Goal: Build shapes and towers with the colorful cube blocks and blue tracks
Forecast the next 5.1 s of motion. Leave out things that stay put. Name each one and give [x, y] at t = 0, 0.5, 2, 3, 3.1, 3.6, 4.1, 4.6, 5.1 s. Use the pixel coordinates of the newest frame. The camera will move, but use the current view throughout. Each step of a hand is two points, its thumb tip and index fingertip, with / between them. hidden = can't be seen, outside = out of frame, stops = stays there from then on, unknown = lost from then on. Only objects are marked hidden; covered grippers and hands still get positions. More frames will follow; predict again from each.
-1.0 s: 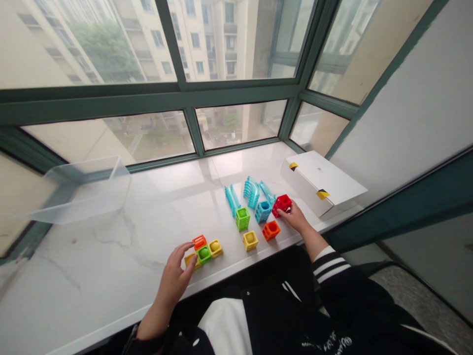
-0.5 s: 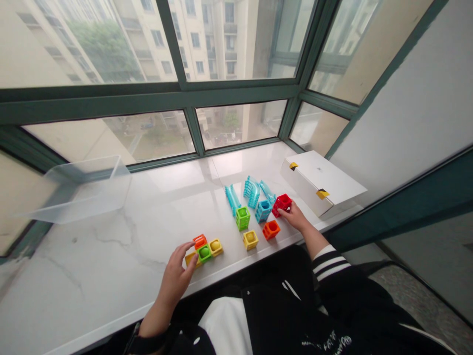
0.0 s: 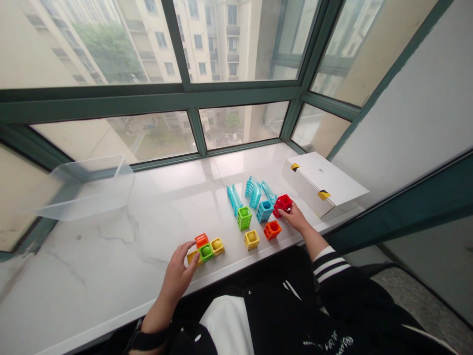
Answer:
yellow cube block: [193, 257] [193, 257] [193, 257] [193, 257] [193, 257] [194, 259] [194, 259] [175, 259] [188, 250]
left hand: [198, 253]/[197, 242] [197, 254]/[196, 243] [194, 254]/[194, 244] [193, 258]/[192, 247] [196, 261]/[193, 247] [197, 264]/[195, 251] [197, 265]/[195, 253] [180, 265]/[173, 255] [191, 261]/[185, 244]
right hand: [279, 209]/[281, 201] [278, 209]/[281, 201] [275, 225]/[273, 221] [264, 207]/[261, 200] [263, 206]/[259, 200] [218, 255]/[206, 243] [215, 268]/[205, 246] [217, 268]/[205, 246] [200, 257]/[196, 235]

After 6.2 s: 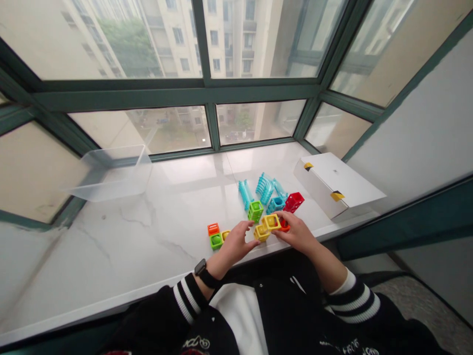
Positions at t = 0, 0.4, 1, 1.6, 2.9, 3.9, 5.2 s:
yellow cube block: [272, 222] [273, 223] [264, 227] stops
left hand: [260, 243]/[256, 224] [260, 242]/[258, 227] [258, 241]/[258, 230] [258, 240]/[258, 230] [257, 242]/[257, 231] [206, 232]/[205, 223] [206, 239]/[214, 229]
right hand: [273, 230]/[271, 217] [275, 230]/[274, 218] [269, 233]/[266, 221] [268, 235]/[264, 222] [268, 235]/[264, 223] [268, 235]/[264, 222] [225, 249]/[216, 234]

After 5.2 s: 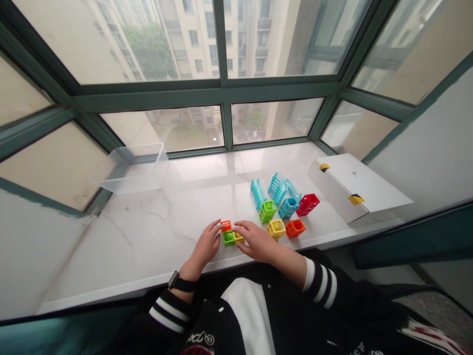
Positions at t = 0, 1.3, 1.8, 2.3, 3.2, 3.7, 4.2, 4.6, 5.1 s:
orange cube block: [225, 226] [226, 226] [227, 226] [223, 227] [215, 226] [233, 230] [235, 228] [248, 223] [310, 212]
left hand: [219, 235]/[227, 225] [224, 235]/[227, 226] [224, 235]/[227, 226] [221, 231]/[220, 227] [210, 229]/[211, 225] [227, 238]/[226, 224] [231, 239]/[227, 225] [234, 238]/[231, 222] [227, 234]/[229, 226]
right hand: [238, 245]/[229, 231] [239, 251]/[230, 237] [239, 252]/[230, 237] [239, 252]/[230, 237] [235, 243]/[230, 226] [232, 236]/[232, 223] [231, 241]/[233, 215] [243, 236]/[247, 208] [303, 222]/[311, 203]

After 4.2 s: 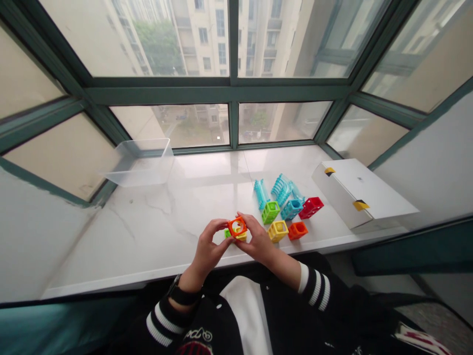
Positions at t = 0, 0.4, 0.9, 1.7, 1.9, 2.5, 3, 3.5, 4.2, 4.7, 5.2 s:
orange cube block: [237, 227] [251, 223] [314, 215] [302, 225] stops
left hand: [233, 237]/[229, 223] [236, 236]/[234, 220] [230, 232]/[232, 224] [228, 232]/[231, 229] [228, 232]/[231, 229] [229, 232]/[231, 228] [230, 233]/[232, 228] [228, 232]/[231, 228] [224, 231]/[225, 224] [228, 241]/[228, 227] [228, 242]/[228, 229]
right hand: [233, 239]/[237, 213] [246, 235]/[251, 207] [306, 224]/[315, 205] [297, 231]/[302, 217] [297, 232]/[302, 217] [294, 232]/[297, 223] [294, 232]/[298, 222] [294, 232]/[298, 222] [294, 233]/[299, 221] [322, 226]/[334, 210] [239, 241]/[231, 219]

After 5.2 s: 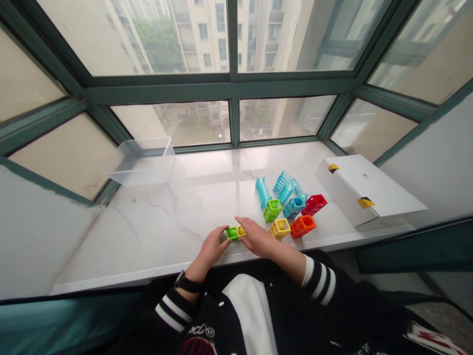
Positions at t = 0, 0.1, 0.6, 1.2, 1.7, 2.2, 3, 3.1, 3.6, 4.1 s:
green cube block: [232, 234] [232, 235] [233, 234] [222, 229] [228, 224] [234, 225] [255, 218] [262, 216] [291, 195] [282, 197]
left hand: [230, 240]/[230, 227] [230, 240]/[230, 228] [229, 240]/[230, 228] [222, 235]/[219, 225] [225, 231]/[223, 219] [232, 235]/[228, 217] [249, 223]/[247, 213] [254, 218]/[255, 210] [267, 214]/[265, 200] [271, 218]/[269, 205]
right hand: [241, 239]/[233, 218] [242, 236]/[235, 219] [243, 236]/[238, 228] [244, 236]/[238, 229] [244, 236]/[237, 224] [235, 230]/[235, 217] [258, 223]/[251, 207] [267, 220]/[260, 205] [293, 202]/[291, 188] [286, 204]/[281, 190]

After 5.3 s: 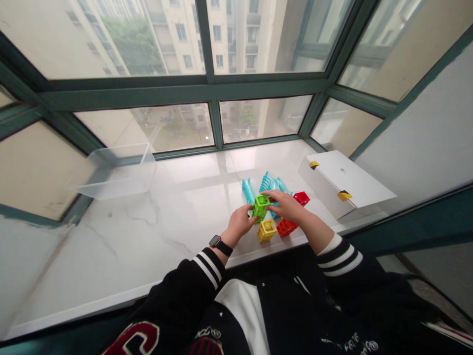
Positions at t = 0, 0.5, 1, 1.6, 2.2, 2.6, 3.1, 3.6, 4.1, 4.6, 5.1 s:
yellow cube block: [231, 241] [231, 241] [231, 241] [231, 241] [230, 238] [212, 229] [217, 237] [219, 236] [222, 238] [245, 232] [286, 216]
left hand: [258, 218]/[255, 209] [258, 219]/[256, 210] [258, 218]/[255, 210] [222, 221]/[222, 217] [229, 244]/[226, 234] [212, 235]/[205, 225] [220, 249]/[213, 233] [221, 247]/[218, 229] [220, 244]/[221, 231] [236, 259]/[235, 231] [262, 248]/[258, 227]
right hand: [267, 208]/[260, 195] [267, 210]/[259, 195] [267, 210]/[260, 197] [268, 210]/[259, 196] [268, 210]/[259, 194] [264, 214]/[262, 201] [221, 243]/[219, 223] [225, 241]/[220, 220] [229, 243]/[221, 224] [249, 243]/[245, 215] [284, 226]/[287, 207]

